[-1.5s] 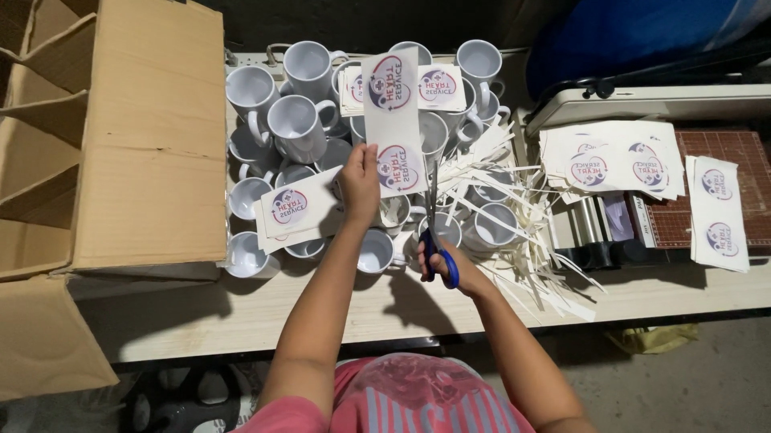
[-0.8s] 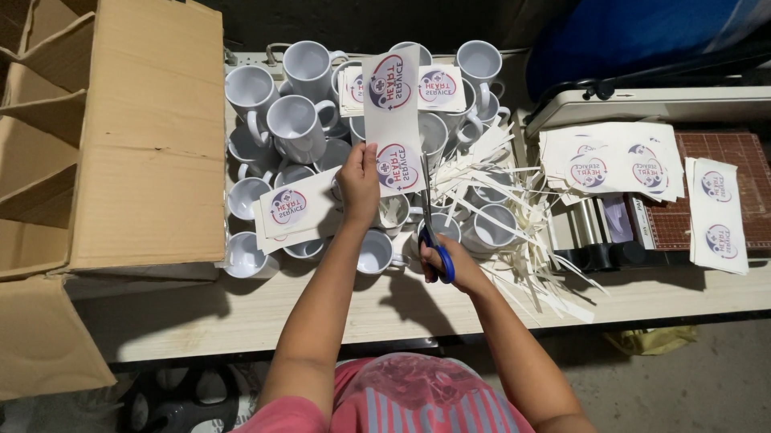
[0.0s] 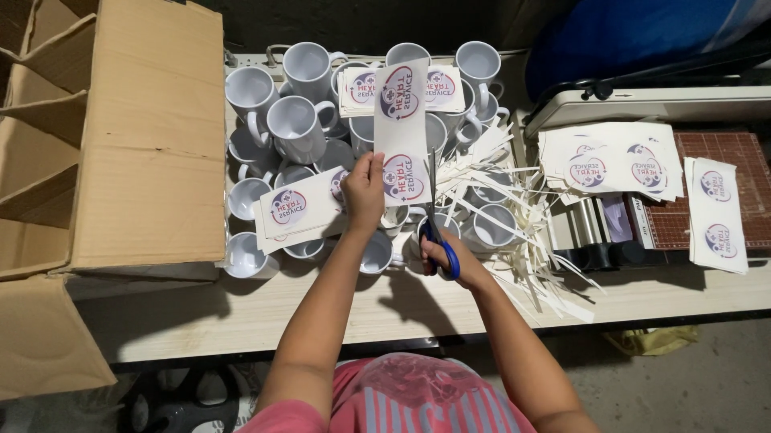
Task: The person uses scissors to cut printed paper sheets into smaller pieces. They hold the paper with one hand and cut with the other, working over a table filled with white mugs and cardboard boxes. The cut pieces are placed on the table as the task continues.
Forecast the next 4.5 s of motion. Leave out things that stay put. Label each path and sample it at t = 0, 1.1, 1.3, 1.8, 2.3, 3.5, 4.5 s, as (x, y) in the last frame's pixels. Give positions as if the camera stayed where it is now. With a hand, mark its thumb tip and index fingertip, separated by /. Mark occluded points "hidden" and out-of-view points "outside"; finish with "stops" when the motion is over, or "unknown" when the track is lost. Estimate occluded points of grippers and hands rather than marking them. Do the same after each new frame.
blue-handled scissors: (434, 224) (451, 229) (450, 234) (461, 230) (461, 229) (499, 176) (444, 217)
paper strip with two logos: (402, 132) (423, 156) (424, 159) (433, 171) (438, 179) (421, 215) (374, 163)
left hand: (382, 156)/(383, 159) (401, 173)/(403, 179) (404, 176)/(406, 179) (411, 186)/(415, 188) (415, 193)/(417, 190) (399, 213)/(400, 215) (394, 165)/(398, 187)
right hand: (422, 241)/(425, 248) (429, 227)/(429, 231) (432, 229)/(430, 230) (439, 213)/(434, 211) (445, 211)/(438, 201) (475, 195)/(473, 201) (445, 245)/(427, 232)

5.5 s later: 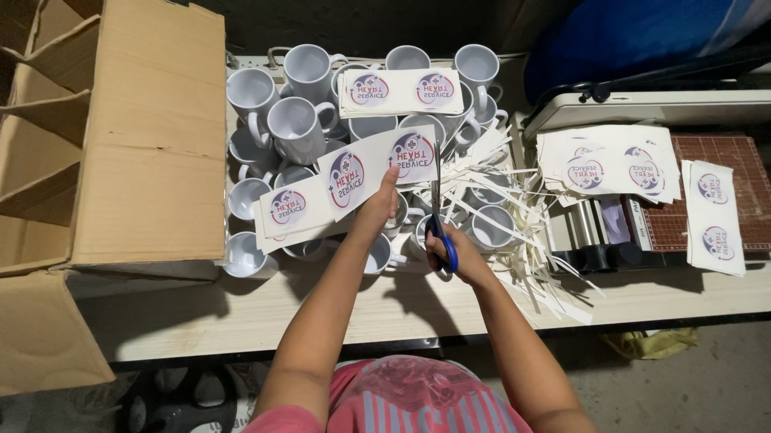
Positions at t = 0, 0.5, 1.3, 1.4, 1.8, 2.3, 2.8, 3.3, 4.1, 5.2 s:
blue-handled scissors: (437, 216) (440, 202) (444, 198) (447, 196) (454, 196) (493, 121) (487, 65) (475, 61) (484, 50) (467, 36)
paper strip with two logos: (378, 166) (385, 166) (378, 163) (365, 154) (393, 89) (405, 85) stops
left hand: (394, 166)/(396, 193) (399, 166)/(393, 204) (394, 167)/(391, 202) (388, 160)/(391, 183) (413, 97)/(414, 105) (432, 82)/(435, 89) (425, 80)/(431, 96) (369, 89)/(345, 75) (372, 92)/(352, 77) (419, 113)/(384, 78)
right hand: (426, 239)/(430, 245) (434, 223)/(430, 231) (427, 216)/(433, 225) (428, 216)/(434, 222) (432, 210)/(442, 217) (471, 123)/(480, 126) (463, 85)/(474, 91) (462, 86)/(478, 89) (466, 70)/(479, 66) (448, 59)/(459, 58)

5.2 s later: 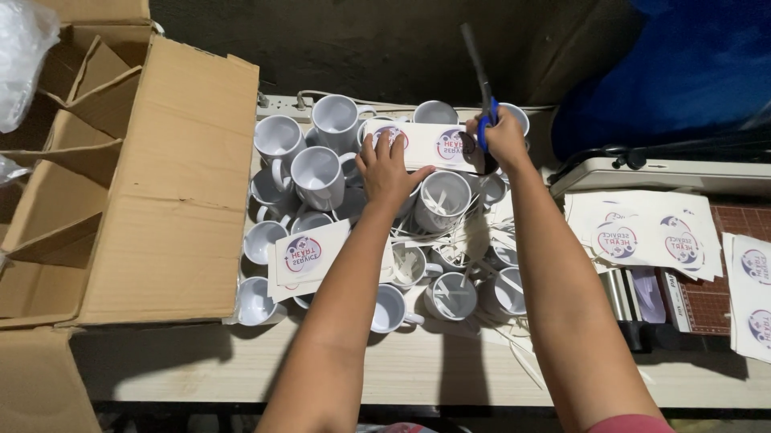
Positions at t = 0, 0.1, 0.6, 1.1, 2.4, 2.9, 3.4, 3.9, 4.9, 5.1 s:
blue-handled scissors: (487, 101) (488, 102) (514, 107) (506, 113) (393, 241) (396, 240) (396, 239) (395, 235) (434, 237) (475, 223)
paper strip with two logos: (328, 245) (328, 245) (328, 245) (328, 245) (328, 245) (328, 245) (328, 245) (328, 248) (371, 224) (403, 208)
left hand: (434, 172)/(401, 136) (433, 170)/(400, 134) (418, 153)/(386, 130) (408, 151)/(384, 130) (363, 270)/(339, 235) (361, 262)/(339, 234) (368, 264)/(338, 227) (364, 264)/(341, 231) (394, 259)/(404, 262) (375, 223)/(398, 225)
right hand: (467, 123)/(477, 121) (468, 124)/(479, 124) (491, 123)/(507, 124) (483, 132)/(499, 132) (376, 257)/(385, 252) (378, 256)/(387, 250) (382, 255)/(390, 246) (372, 251)/(384, 248) (412, 249)/(421, 240) (444, 231)/(456, 228)

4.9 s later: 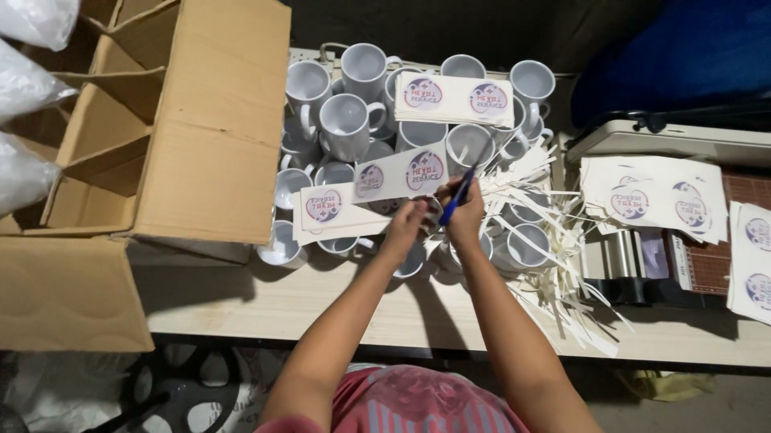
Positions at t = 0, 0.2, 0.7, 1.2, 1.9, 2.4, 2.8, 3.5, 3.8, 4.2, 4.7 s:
blue-handled scissors: (465, 183) (507, 170) (544, 159) (537, 177) (509, 206) (510, 207) (509, 205) (507, 206) (507, 205) (512, 194) (511, 196)
paper strip with two logos: (400, 173) (431, 159) (458, 147) stops
left hand: (423, 203)/(430, 210) (407, 168)/(428, 174) (446, 151)/(450, 151) (459, 154)/(460, 167) (458, 155)/(458, 164) (457, 154)/(457, 156) (458, 155)/(459, 161) stops
right hand: (443, 194)/(452, 185) (475, 177)/(487, 175) (513, 164)/(521, 168) (510, 190)/(512, 183) (505, 225)/(489, 223) (509, 229)/(489, 224) (506, 224)/(490, 224) (494, 220)/(492, 230) (493, 219)/(491, 227) (500, 207)/(495, 218) (502, 211)/(493, 219)

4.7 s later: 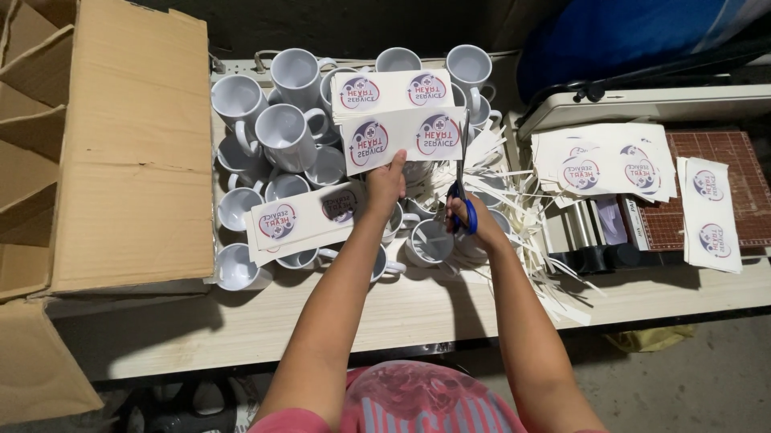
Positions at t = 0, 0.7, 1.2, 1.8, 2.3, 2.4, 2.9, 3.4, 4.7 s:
blue-handled scissors: (460, 183) (458, 184) (461, 205) (460, 200) stops
right hand: (453, 199)/(448, 208) (443, 194)/(448, 203) (458, 225)/(447, 230) (458, 220)/(447, 224) (454, 214)/(446, 222) stops

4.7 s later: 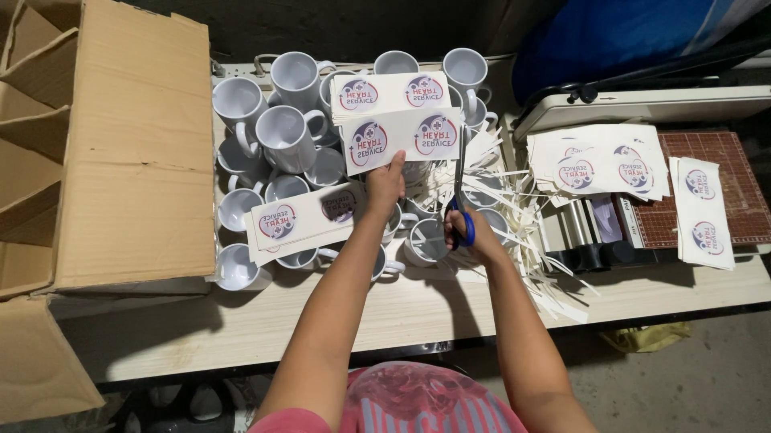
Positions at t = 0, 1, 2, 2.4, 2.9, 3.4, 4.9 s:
blue-handled scissors: (459, 196) (480, 169) (439, 212) (439, 208) (440, 209) (436, 212) (438, 204)
paper strip with two logos: (401, 140) (403, 136) (401, 95) (402, 98) (402, 97) (400, 99) (408, 110)
left hand: (403, 152)/(408, 166) (400, 146)/(399, 165) (382, 104)/(380, 123) (383, 106)/(383, 124) (381, 108)/(381, 127) (380, 109)/(380, 126) (387, 117)/(388, 131)
right hand: (451, 211)/(448, 220) (476, 175)/(459, 186) (444, 237)/(426, 233) (443, 230)/(431, 233) (428, 225)/(433, 232) (440, 232)/(428, 237) (435, 221)/(430, 229)

